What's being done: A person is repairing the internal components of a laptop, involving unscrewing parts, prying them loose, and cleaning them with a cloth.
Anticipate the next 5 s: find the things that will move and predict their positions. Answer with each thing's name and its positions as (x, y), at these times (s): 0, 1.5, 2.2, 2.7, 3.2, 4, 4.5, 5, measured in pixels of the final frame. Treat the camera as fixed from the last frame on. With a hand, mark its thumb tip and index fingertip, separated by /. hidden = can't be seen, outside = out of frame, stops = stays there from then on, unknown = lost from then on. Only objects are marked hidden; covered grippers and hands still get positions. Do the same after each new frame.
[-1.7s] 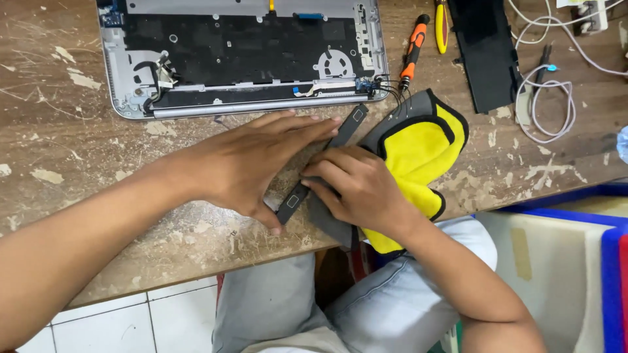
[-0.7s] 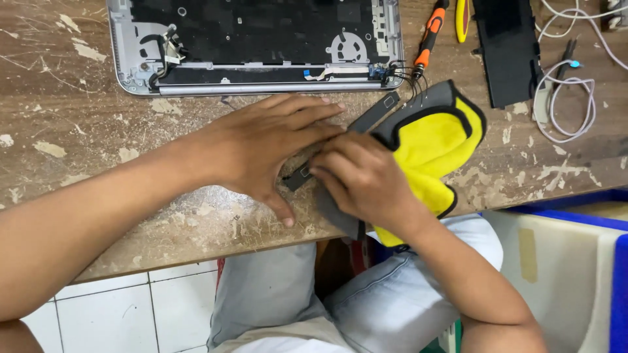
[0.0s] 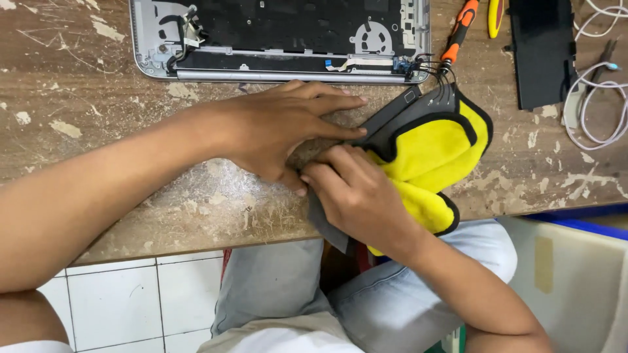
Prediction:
long black plastic strip: (361, 132) (360, 140) (368, 132) (348, 132) (351, 140) (330, 144) (329, 144) (333, 140)
yellow and grey cloth: (412, 165) (434, 169) (493, 168) (503, 164) (504, 158) (466, 154) (462, 155) (469, 155)
left hand: (300, 197)/(363, 133) (325, 160)/(361, 146) (347, 162)/(353, 141) (329, 150)/(359, 122) (362, 132)/(360, 139) (343, 114)/(349, 139) (341, 113)/(347, 137) (348, 110)/(350, 139)
right hand: (311, 173)/(310, 176) (330, 169)/(337, 167) (414, 121)/(416, 114) (408, 120)/(417, 120) (425, 107)/(430, 99) (376, 117)/(381, 120) (375, 117)/(380, 120) (399, 93)/(405, 97)

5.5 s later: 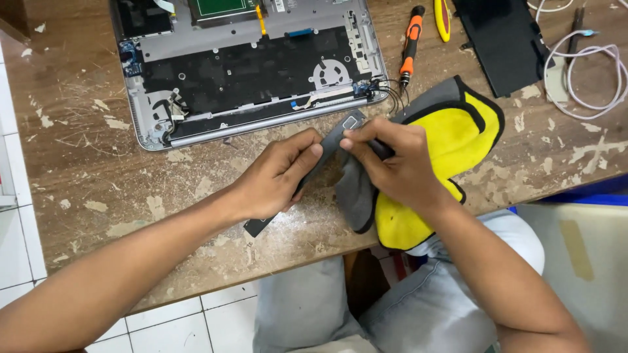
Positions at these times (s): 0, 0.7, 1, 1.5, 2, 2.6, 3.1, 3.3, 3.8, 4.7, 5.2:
long black plastic strip: (305, 173) (305, 173) (307, 174) (304, 172) (300, 157) (285, 139) (282, 136) (276, 136) (277, 139) (274, 132) (264, 130)
yellow and grey cloth: (424, 159) (432, 158) (422, 164) (418, 162) (398, 160) (370, 162) (369, 163) (362, 170) (358, 174) (362, 177) (366, 177)
left hand: (314, 145)/(323, 167) (314, 145)/(324, 168) (317, 147)/(324, 169) (313, 141)/(319, 168) (301, 120)/(308, 149) (278, 103)/(293, 131) (273, 98)/(286, 123) (270, 97)/(285, 126) (274, 100)/(289, 127) (267, 98)/(286, 122) (257, 99)/(266, 118)
right hand: (340, 138)/(347, 142) (353, 125)/(361, 126) (334, 146)/(342, 148) (344, 127)/(346, 130) (313, 132)/(320, 135) (283, 148)/(287, 153) (281, 145)/(285, 150) (269, 178)/(274, 184) (269, 186)/(271, 193) (265, 205)/(282, 211) (268, 208)/(284, 211)

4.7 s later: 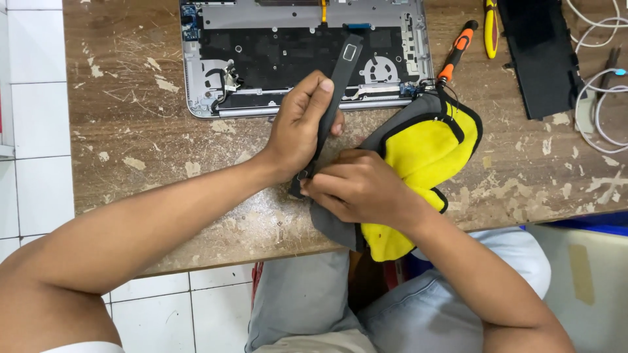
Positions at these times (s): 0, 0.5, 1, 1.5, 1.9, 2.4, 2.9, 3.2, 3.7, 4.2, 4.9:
long black plastic strip: (326, 116) (318, 112) (319, 111) (316, 109) (317, 110) (318, 114) (320, 116) (327, 118) (340, 149) (343, 162) (329, 172)
yellow and grey cloth: (404, 172) (407, 172) (408, 171) (406, 172) (407, 172) (407, 172) (409, 171) (407, 170) (414, 167) (441, 161) (445, 164)
left hand: (327, 81)/(338, 108) (319, 80)/(321, 101) (319, 78)/(322, 98) (314, 75)/(317, 98) (316, 77)/(319, 99) (318, 80)/(319, 102) (314, 81)/(327, 104) (324, 84)/(337, 111) (348, 121)/(350, 148) (358, 146)/(344, 164) (340, 151)/(363, 157)
right hand: (305, 186)/(318, 194) (305, 189)/(321, 195) (305, 189)/(315, 192) (304, 187)/(311, 190) (305, 194)/(308, 194) (308, 180)/(312, 182) (316, 162)/(318, 167) (313, 164)/(315, 169) (373, 126)/(375, 124) (443, 88)/(448, 92) (398, 127)/(400, 121)

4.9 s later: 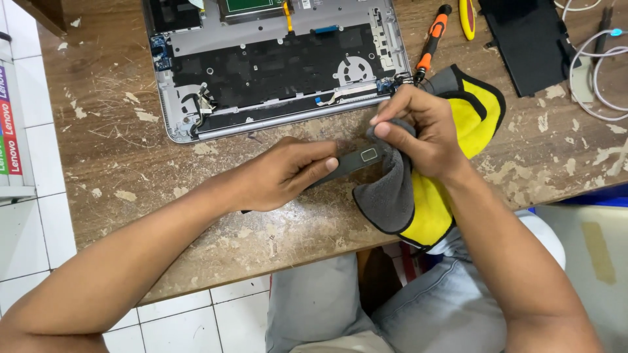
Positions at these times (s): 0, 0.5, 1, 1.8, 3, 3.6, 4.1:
long black plastic strip: (312, 179) (309, 177) (306, 175) (313, 195) (316, 196) (310, 190) (318, 189)
left hand: (320, 157)/(345, 159) (319, 160)/(344, 163) (325, 165)/(350, 166) (342, 190)/(341, 202) (345, 196)/(340, 200) (336, 191)/(331, 197) (345, 193)/(338, 197)
right hand: (375, 125)/(377, 119) (375, 120)/(376, 115) (373, 125)/(373, 121) (351, 188)/(347, 185) (347, 191)/(341, 183) (377, 156)/(370, 151) (348, 180)/(345, 176)

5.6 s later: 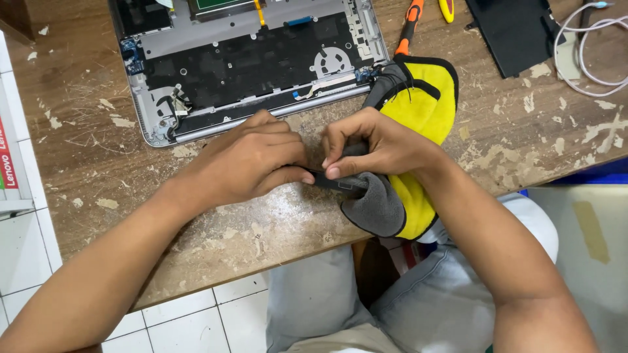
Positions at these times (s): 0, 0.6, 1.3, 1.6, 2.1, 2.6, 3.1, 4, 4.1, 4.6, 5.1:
long black plastic strip: (292, 174) (293, 173) (300, 155) (309, 152) (309, 149) (310, 149) (312, 148) (300, 123) (294, 115) (256, 84) (275, 99)
left hand: (315, 182)/(302, 171) (315, 180)/(303, 172) (308, 149)/(310, 153) (313, 146)/(321, 134) (311, 136)/(317, 126) (307, 140)/(315, 128) (308, 138)/(313, 125) (291, 116)/(296, 105) (285, 111)/(286, 100) (250, 78)/(246, 71) (273, 98)/(265, 87)
right hand: (322, 178)/(321, 170) (320, 176)/(322, 169) (368, 92)/(377, 87) (343, 92)/(351, 89) (332, 98)/(335, 96) (333, 99)/(338, 96) (329, 109)/(332, 106) (302, 155)/(298, 154) (300, 161)/(297, 162) (304, 157)/(308, 154) (306, 155)/(309, 152)

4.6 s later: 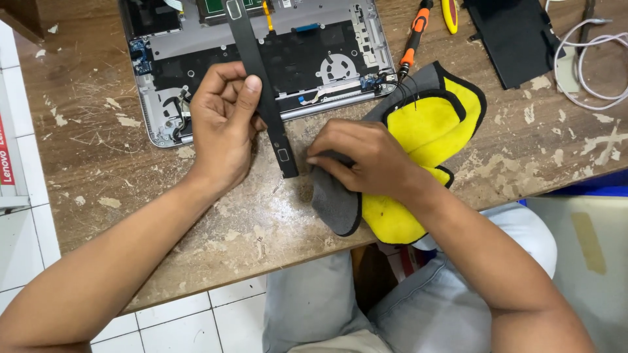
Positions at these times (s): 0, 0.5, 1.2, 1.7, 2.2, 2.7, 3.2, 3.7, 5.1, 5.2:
long black plastic strip: (262, 88) (281, 103) (322, 169) (310, 137) (314, 154) (303, 158) (298, 159) (305, 143) (305, 142) (304, 137)
left hand: (257, 82)/(252, 75) (279, 102)/(271, 91) (321, 167)/(328, 158) (309, 130)/(311, 117) (315, 151)/(323, 139) (310, 153)/(324, 132) (309, 134)/(330, 115) (305, 138)/(323, 119) (307, 138)/(319, 113) (311, 137)/(319, 97)
right hand: (308, 161)/(313, 158) (310, 159)/(313, 157) (386, 81)/(392, 80) (314, 147)/(313, 146) (369, 88)/(371, 90) (347, 96)/(355, 95) (341, 106)/(345, 101) (327, 121)/(323, 115) (351, 95)/(347, 90) (343, 103)/(337, 99)

